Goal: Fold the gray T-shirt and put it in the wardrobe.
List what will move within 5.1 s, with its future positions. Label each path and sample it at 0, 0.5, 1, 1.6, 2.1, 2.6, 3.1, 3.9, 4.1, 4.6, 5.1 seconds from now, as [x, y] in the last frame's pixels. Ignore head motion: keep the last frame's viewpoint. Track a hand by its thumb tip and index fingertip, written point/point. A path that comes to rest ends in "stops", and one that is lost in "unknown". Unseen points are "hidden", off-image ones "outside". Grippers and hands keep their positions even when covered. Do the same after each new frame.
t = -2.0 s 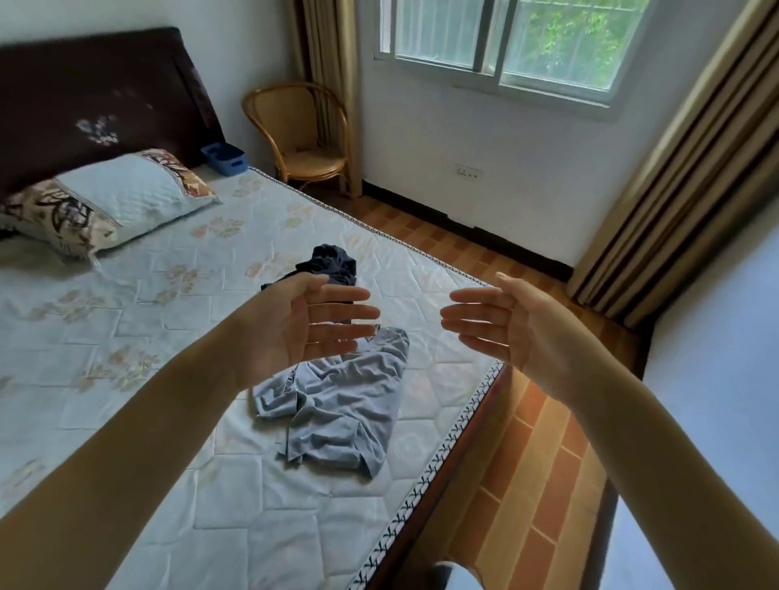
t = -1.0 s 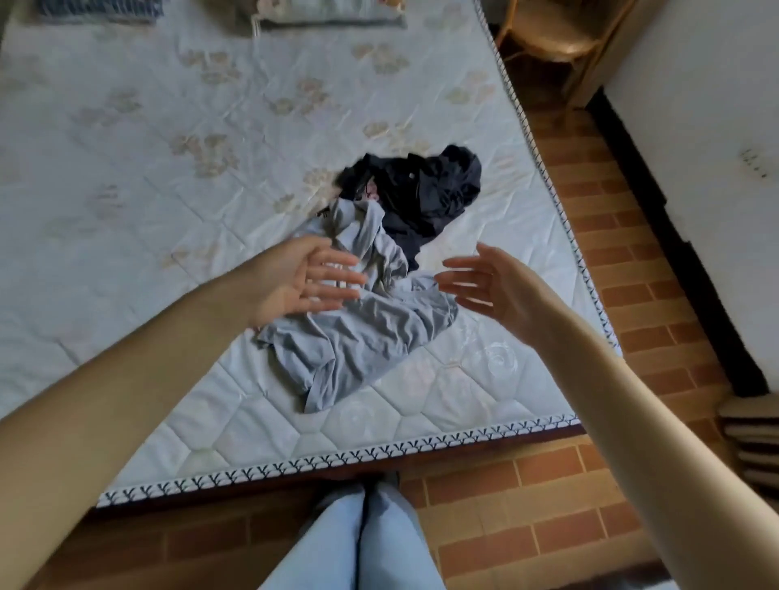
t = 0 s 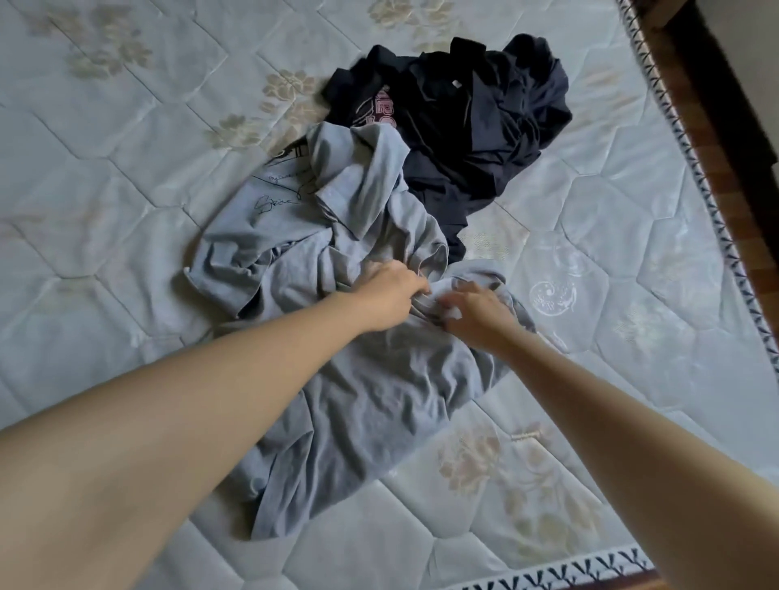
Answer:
gray T-shirt: [377, 383] [377, 377] [555, 405] hidden hidden hidden hidden hidden hidden hidden hidden
left hand: [399, 295]/[426, 291] [363, 312]/[360, 308] unknown
right hand: [450, 320]/[441, 307] [511, 350]/[547, 365] unknown

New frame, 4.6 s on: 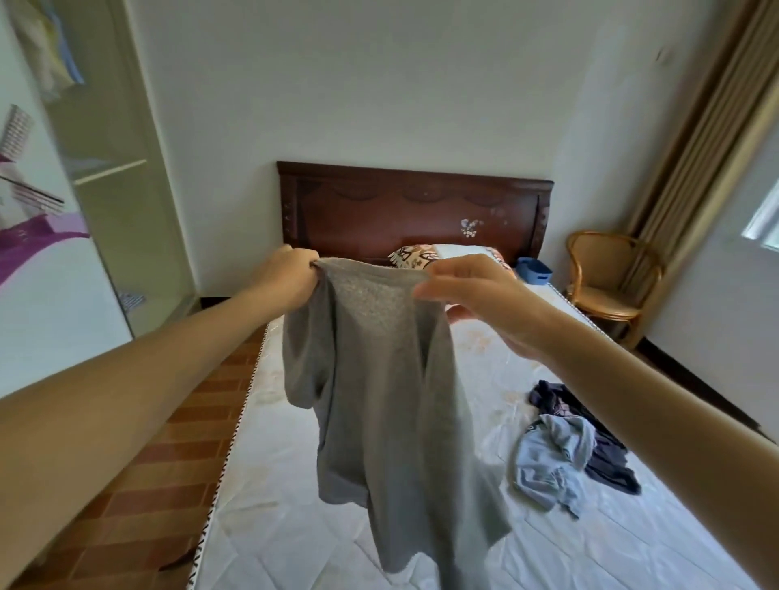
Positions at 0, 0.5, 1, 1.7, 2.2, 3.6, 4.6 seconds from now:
gray T-shirt: [396, 408] [402, 402] [391, 405] [361, 423] [391, 405] [425, 365] [349, 531]
left hand: [311, 262]/[315, 280] [420, 238]/[432, 267] [382, 281]/[400, 263] [306, 272]/[327, 251] [282, 287]/[281, 279] [314, 206]/[315, 236] [290, 400]/[275, 389]
right hand: [409, 292]/[419, 311] [421, 260]/[404, 249] [445, 262]/[409, 226] [426, 297]/[415, 294] [450, 273]/[472, 282] [520, 222]/[510, 230] [387, 392]/[400, 383]

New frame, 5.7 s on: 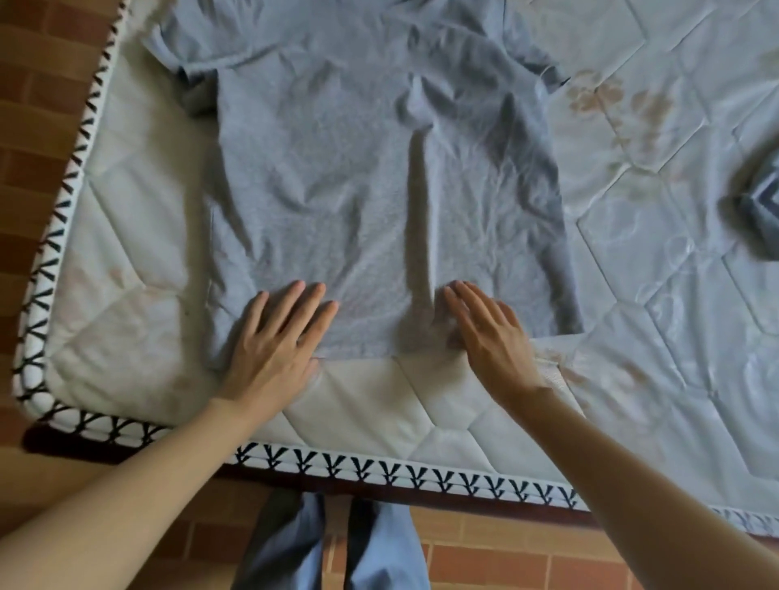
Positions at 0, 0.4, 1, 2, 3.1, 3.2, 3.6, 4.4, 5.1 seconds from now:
gray T-shirt: [383, 176] [386, 158] [372, 262] [384, 276] [431, 246] [447, 240] [456, 239] [443, 251] [459, 257]
left hand: [311, 344]/[325, 301] [257, 347]/[288, 325] [182, 459]/[241, 431] [507, 209]/[521, 162] [564, 169]/[551, 168] [613, 155]/[597, 159] [568, 173]/[578, 170] [577, 149]/[587, 126] [643, 136]/[634, 131]
right hand: [473, 326]/[453, 289] [490, 326]/[475, 323] [484, 467]/[472, 472] [552, 185]/[589, 180] [593, 200]/[583, 207] [595, 202]/[593, 172] [589, 186]/[551, 194] [640, 176]/[635, 181] [643, 220]/[639, 207]

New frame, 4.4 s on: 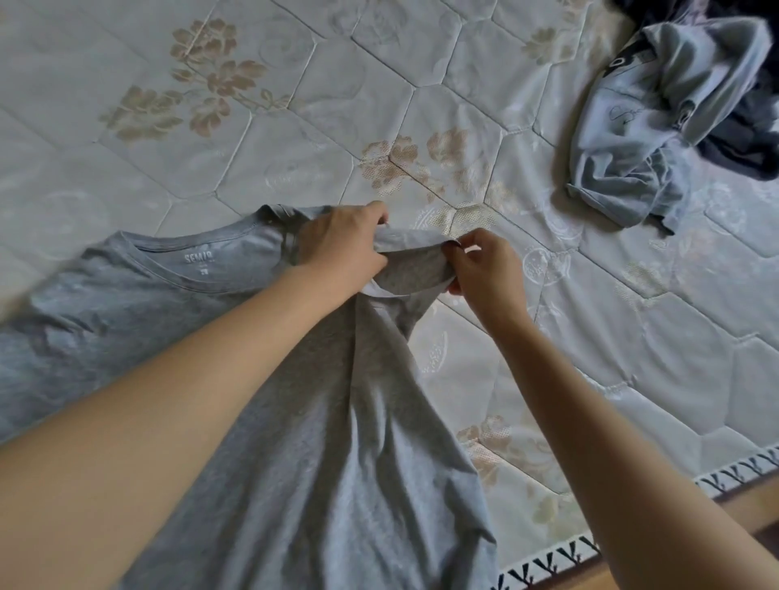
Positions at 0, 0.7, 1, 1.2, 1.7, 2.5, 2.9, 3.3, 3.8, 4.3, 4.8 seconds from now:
gray T-shirt: [286, 444] [313, 423] [310, 420] [309, 416] [309, 413] [283, 411] [280, 414] [291, 412] [280, 406] stops
left hand: [382, 248]/[382, 220] [439, 202]/[431, 196] [481, 207]/[462, 200] [496, 230]/[494, 215] [473, 259]/[463, 216] [398, 246]/[413, 230] [375, 229]/[370, 239] [432, 210]/[421, 221] [422, 225]/[402, 232] [347, 257]/[354, 239] [339, 230]/[343, 222]
right hand: [452, 244]/[451, 250] [480, 275]/[471, 263] [464, 284]/[477, 311] [484, 308]/[493, 337] [477, 296]/[469, 341] [453, 339]/[444, 313] [437, 348]/[449, 341] [449, 350]/[449, 353] [436, 353]/[437, 334] [409, 346]/[405, 350] [394, 341]/[393, 324]

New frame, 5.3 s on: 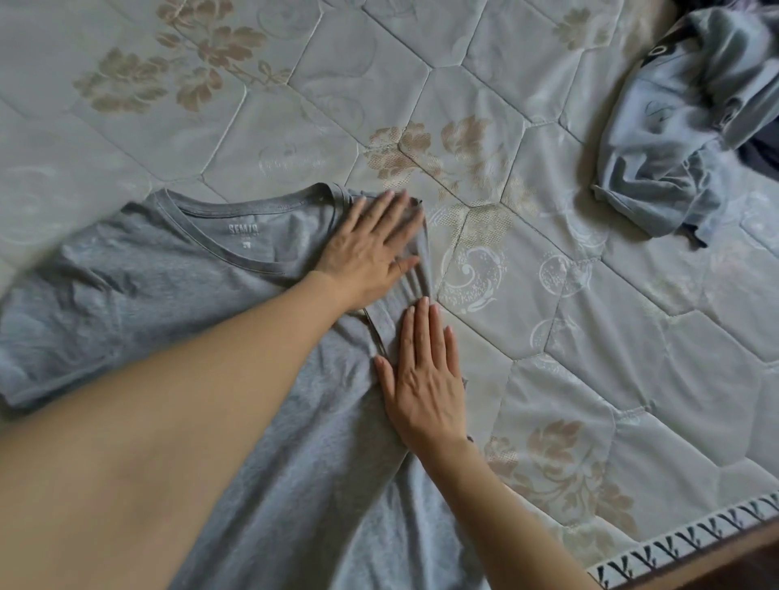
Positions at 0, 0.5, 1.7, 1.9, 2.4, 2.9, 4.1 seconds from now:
gray T-shirt: [280, 420] [280, 420] [254, 443] [245, 449] [238, 453] [233, 447] [195, 474]
left hand: [418, 254]/[418, 204] [305, 229]/[298, 180] [38, 419]/[31, 399] [34, 414]/[13, 415] outside/[7, 432] [43, 375]/[17, 406] [22, 385]/[16, 387]
right hand: [383, 350]/[416, 310] [382, 345]/[404, 308] outside outside outside outside [7, 235]/outside

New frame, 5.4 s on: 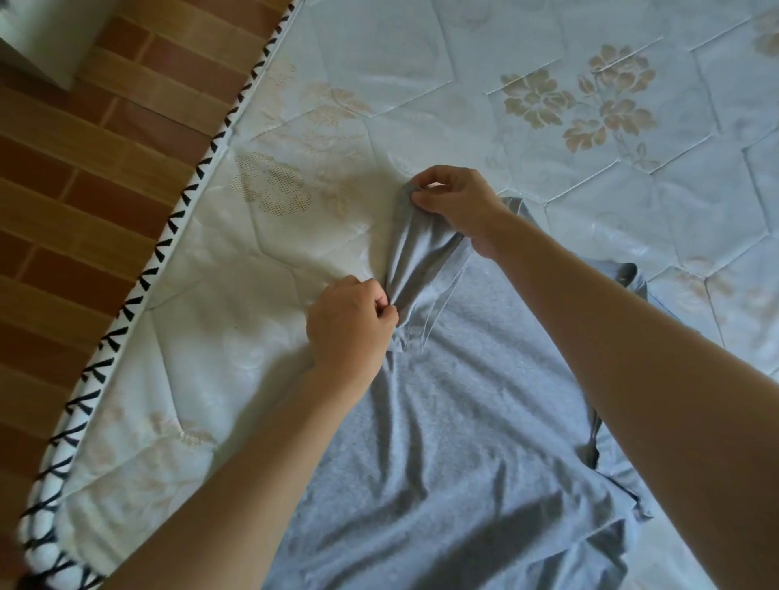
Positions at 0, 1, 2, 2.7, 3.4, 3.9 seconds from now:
gray T-shirt: [444, 456] [449, 449] [451, 442] [451, 442] [451, 442] [457, 445]
left hand: [385, 300]/[378, 306] [425, 334]/[417, 347] [450, 246]/[464, 206] [298, 423]/[322, 378] outside outside
right hand: [413, 201]/[410, 193] [440, 219]/[437, 213] [400, 323]/[434, 272] [414, 538]/[437, 477] outside outside

